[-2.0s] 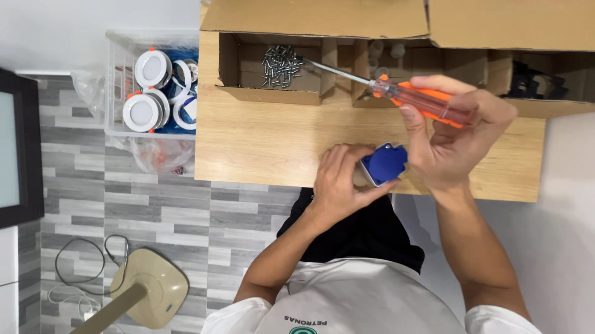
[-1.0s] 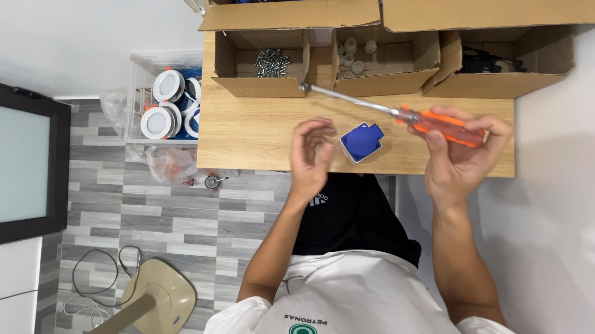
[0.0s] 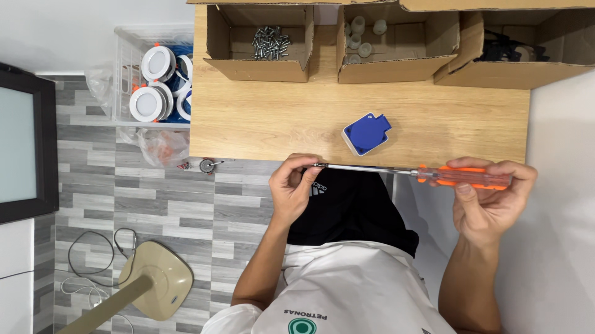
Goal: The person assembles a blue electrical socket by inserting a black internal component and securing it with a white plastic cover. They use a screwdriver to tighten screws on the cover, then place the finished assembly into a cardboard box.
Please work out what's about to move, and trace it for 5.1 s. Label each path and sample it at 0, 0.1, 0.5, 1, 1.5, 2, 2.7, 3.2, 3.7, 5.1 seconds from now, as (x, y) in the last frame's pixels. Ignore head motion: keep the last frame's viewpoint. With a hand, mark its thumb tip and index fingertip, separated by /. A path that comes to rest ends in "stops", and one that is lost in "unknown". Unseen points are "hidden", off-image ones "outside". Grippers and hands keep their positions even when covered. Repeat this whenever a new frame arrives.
orange-handled screwdriver: (430, 174) (432, 177) (438, 181) (514, 149) (500, 98) (472, 93) (462, 110) (459, 111) (459, 121) (445, 139)
small silver screw: (313, 165) (314, 167) (327, 184) (387, 159) (390, 137) stops
left hand: (318, 168)/(317, 161) (320, 169)/(317, 165) (331, 187)/(329, 183) (351, 198)/(349, 184) (345, 187)/(345, 178) (368, 167)/(351, 129) (370, 159)/(374, 113) stops
right hand: (462, 183)/(494, 174) (464, 185)/(497, 175) (468, 192)/(497, 178) (572, 167)/(540, 121) (532, 90)/(540, 61) (479, 94)/(549, 18) (467, 128)/(508, 49) (414, 136)/(481, 56) (439, 154)/(480, 76) (457, 145)/(434, 117)

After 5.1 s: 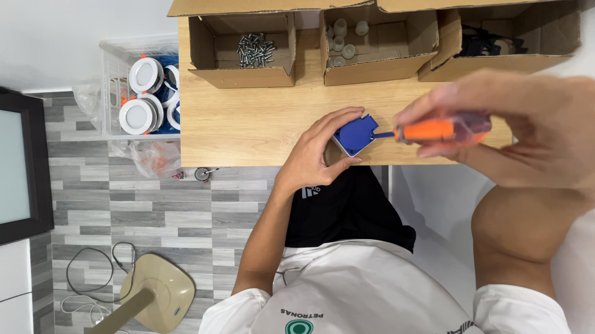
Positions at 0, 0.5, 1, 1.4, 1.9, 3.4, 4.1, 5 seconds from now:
orange-handled screwdriver: (428, 132) (438, 104) (435, 107) (434, 120) (435, 119) (429, 117) (426, 120) (410, 93)
small silver screw: (372, 136) (374, 136) (374, 136) (374, 136) (375, 135) (376, 135) (376, 136) (366, 119)
left hand: (362, 158)/(361, 113) (362, 159)/(361, 114) (361, 158)/(361, 114) (361, 158)/(362, 113) (362, 158)/(361, 113) (362, 160)/(362, 115) (362, 159)/(362, 115) (375, 157)/(346, 110)
right hand: (440, 136)/(415, 110) (418, 152)/(450, 51) (392, 129)/(453, 52) (435, 134)/(430, 82) (385, 138)/(442, 70) (396, 140)/(444, 73) (410, 140)/(445, 80) (374, 100)/(443, 48)

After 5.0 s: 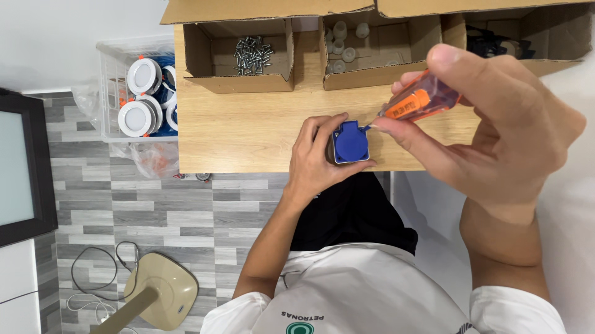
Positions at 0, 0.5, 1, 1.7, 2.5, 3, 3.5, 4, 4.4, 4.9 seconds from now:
orange-handled screwdriver: (409, 105) (401, 107) (450, 105) (314, 35) (332, 38) (413, 118) (437, 182) (446, 189) (442, 191) (418, 201)
small silver screw: (363, 130) (354, 121) (359, 131) stops
small silver screw: hidden hidden hidden hidden hidden (276, 83) (305, 169) (315, 184) (315, 186) (320, 214)
left hand: (375, 163)/(345, 115) (375, 157)/(343, 117) (371, 154)/(341, 119) (370, 155)/(344, 117) (373, 157)/(346, 117) (305, 149)/(296, 125) (309, 175)/(306, 161) (315, 185)/(313, 181) (314, 188)/(312, 183) (340, 220)/(340, 199)
right hand: (373, 110)/(444, 59) (371, 106)/(431, 79) (504, 107)/(522, 69) (308, 54)/(344, 39) (334, 52)/(378, 29) (440, 132)/(514, 127) (479, 192)/(538, 185) (487, 199)/(542, 188) (483, 201)/(538, 190) (435, 210)/(458, 186)

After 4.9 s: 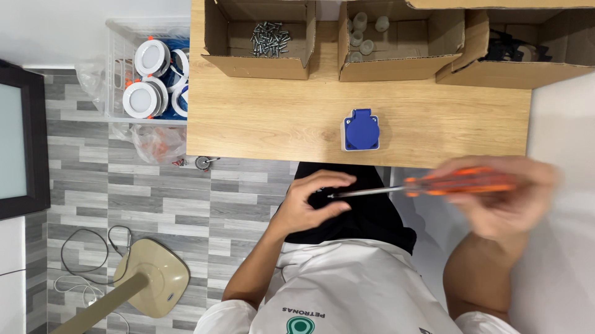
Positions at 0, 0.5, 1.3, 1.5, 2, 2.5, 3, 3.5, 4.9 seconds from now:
orange-handled screwdriver: (432, 186) (322, 189) (336, 136) (344, 137) (340, 123) (364, 134) (366, 136) (368, 138) (367, 132)
small silver screw: (331, 196) hidden hidden hidden (370, 146) (374, 149) (378, 151) hidden hidden
left hand: (349, 206)/(350, 184) (336, 203)/(309, 160) (357, 152)/(329, 110) (361, 153)/(347, 112) (375, 172)/(350, 71) (352, 120)/(365, 142) (383, 123)/(337, 109) (348, 132)/(393, 144) (332, 121)/(377, 146)
right hand: (449, 196)/(475, 173) (357, 176)/(372, 119) (358, 156)/(360, 113) stops

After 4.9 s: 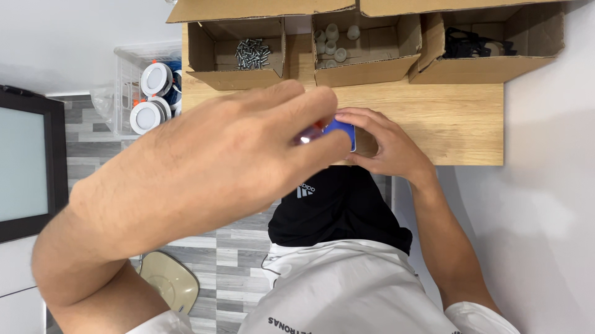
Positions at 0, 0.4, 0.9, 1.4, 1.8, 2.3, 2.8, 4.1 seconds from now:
left hand: (282, 125)/(320, 144) (336, 158)/(329, 122) (292, 129)/(316, 143) (344, 144)/(306, 102) (304, 127)/(322, 140) (342, 138)/(294, 117) (278, 133)/(329, 145) (308, 142)/(328, 123)

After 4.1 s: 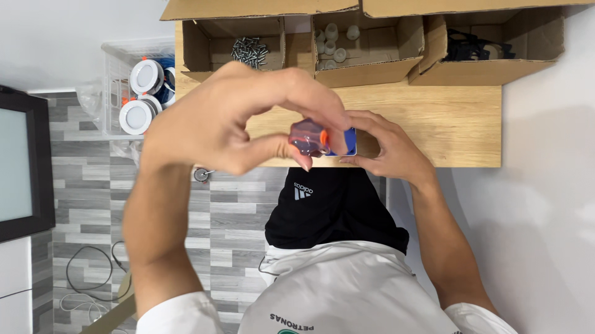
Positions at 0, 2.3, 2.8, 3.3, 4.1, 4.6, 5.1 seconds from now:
orange-handled screwdriver: (313, 139) (145, 222) (180, 57) (196, 38) (155, 95) (263, 135) (270, 135)
blue socket with white base: (342, 139) (336, 139) (335, 134) (333, 128) (337, 126) stops
small silver screw: hidden (325, 152) (322, 145) (320, 140) stops
small silver screw: hidden hidden hidden hidden (272, 46) (373, 121) (377, 122)
left hand: (318, 153)/(339, 132) (128, 235)/(140, 232) (198, 67)/(130, 59) (222, 51)/(159, 35) (157, 94)/(64, 120) (253, 136)/(173, 144) (258, 134)/(190, 136)
right hand: (343, 161)/(341, 119) (342, 150)/(334, 119) (342, 147)/(338, 117) (341, 141)/(337, 112) (336, 152)/(339, 105) (361, 132)/(374, 110) (372, 121)/(377, 119)

